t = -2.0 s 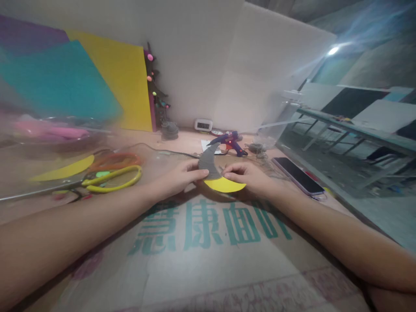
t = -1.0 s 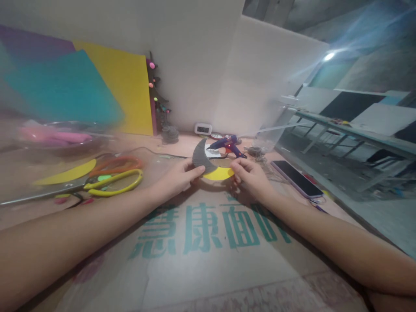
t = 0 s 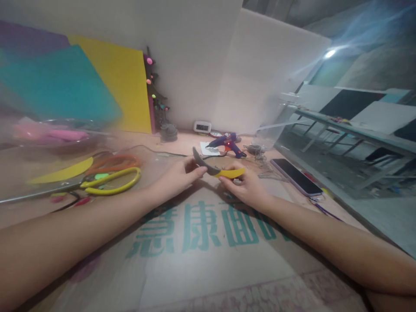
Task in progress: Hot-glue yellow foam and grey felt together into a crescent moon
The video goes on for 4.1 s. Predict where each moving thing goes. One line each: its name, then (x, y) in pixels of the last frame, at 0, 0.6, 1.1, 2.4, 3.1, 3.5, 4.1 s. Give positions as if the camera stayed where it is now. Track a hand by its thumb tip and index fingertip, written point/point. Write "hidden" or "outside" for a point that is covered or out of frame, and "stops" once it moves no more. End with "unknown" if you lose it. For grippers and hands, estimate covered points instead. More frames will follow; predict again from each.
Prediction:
grey and yellow crescent moon: (214, 171) (212, 170) (212, 170) (211, 172) (211, 172) (208, 169) (208, 163)
left hand: (209, 168)/(208, 169) (207, 167)/(207, 168) (207, 167)/(211, 158) (206, 171)/(207, 170) (206, 169)/(209, 165) (204, 165)/(206, 161) (200, 162)/(201, 162)
right hand: (220, 177)/(223, 178) (228, 168)/(224, 166) (227, 169)/(224, 167) (223, 174)/(222, 175) (232, 168)/(220, 170) (233, 167)/(228, 170) (242, 158)/(240, 170)

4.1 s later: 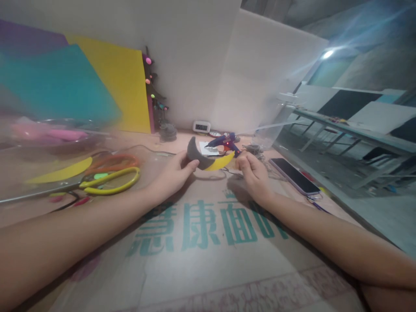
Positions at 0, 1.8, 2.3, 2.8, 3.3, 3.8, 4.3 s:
grey and yellow crescent moon: (207, 163) (198, 164) (199, 164) (199, 163) (204, 166) stops
left hand: (199, 162)/(200, 162) (193, 154)/(190, 166) (195, 155)/(190, 163) (194, 156)/(185, 166) (199, 160)/(190, 171) (202, 162)/(195, 170) (202, 163)/(195, 172)
right hand: (241, 158)/(239, 169) (238, 182)/(238, 178) (267, 160)/(272, 164) (279, 156)/(284, 159) (224, 187)/(213, 177) (238, 159)/(242, 163) (231, 154)/(231, 147)

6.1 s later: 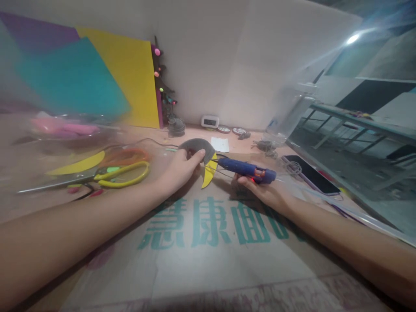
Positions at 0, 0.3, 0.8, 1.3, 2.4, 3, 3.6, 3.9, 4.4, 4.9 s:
right hand: (237, 177)/(240, 179) (235, 180)/(242, 179) (233, 181)/(241, 181) (233, 182)/(240, 182) (235, 179)/(239, 180) (236, 177)/(243, 180) (239, 175)/(248, 179) (240, 173)/(246, 175) (239, 171)/(245, 173) (242, 169)/(248, 172)

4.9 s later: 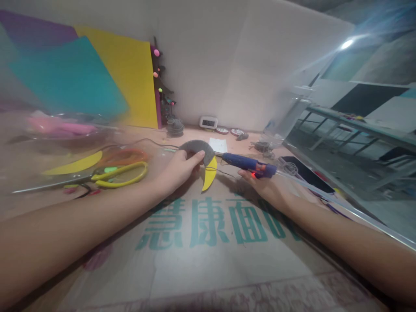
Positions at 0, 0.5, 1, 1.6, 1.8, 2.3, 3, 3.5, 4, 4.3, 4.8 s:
blue hot glue gun: (249, 166) (251, 165) (251, 165) (251, 166) (251, 166) (250, 166) (249, 164) (260, 139) (235, 136) stops
right hand: (240, 169)/(245, 172) (242, 169)/(244, 174) (241, 170)/(243, 172) (242, 170)/(247, 176) (242, 170)/(246, 175) (240, 169)/(245, 172) (241, 166)/(242, 169) (254, 144)/(250, 150) (232, 141)/(234, 143) (238, 148)/(240, 147) (221, 173)/(217, 164)

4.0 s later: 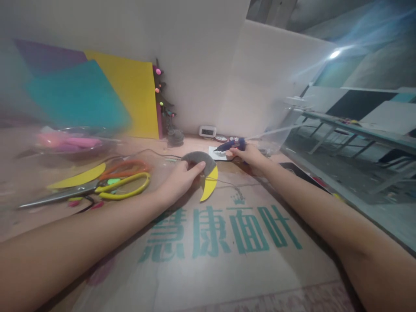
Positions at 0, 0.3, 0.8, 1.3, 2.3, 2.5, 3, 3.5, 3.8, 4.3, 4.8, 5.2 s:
grey and yellow crescent moon: (210, 166) (210, 167) (210, 166) (212, 171) (215, 175) (215, 177) stops
left hand: (207, 162)/(202, 172) (207, 162)/(204, 170) (207, 162)/(204, 171) (210, 167)/(205, 174) (213, 172)/(206, 180) (213, 173)/(206, 180) (214, 174)/(207, 180) (214, 174)/(207, 181) (214, 174)/(208, 180) (215, 177)/(212, 180) (217, 176)/(212, 185) (216, 175)/(211, 183)
right hand: (230, 150)/(233, 151) (237, 156)/(238, 154) (220, 182)/(216, 172) (227, 178)/(226, 180) (227, 175)/(226, 178) (228, 175)/(226, 178) (228, 175)/(227, 178) (234, 171)/(225, 165) (227, 176)/(223, 172) (220, 187)/(220, 187) (222, 185)/(224, 189) (230, 170)/(229, 175)

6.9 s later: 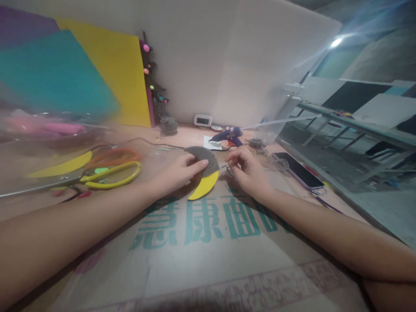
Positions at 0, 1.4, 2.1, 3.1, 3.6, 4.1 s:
right hand: (235, 165)/(228, 163) (222, 167)/(218, 166) (230, 158)/(223, 155) (228, 164)/(226, 172) (225, 166)/(225, 176) (217, 175)/(222, 186)

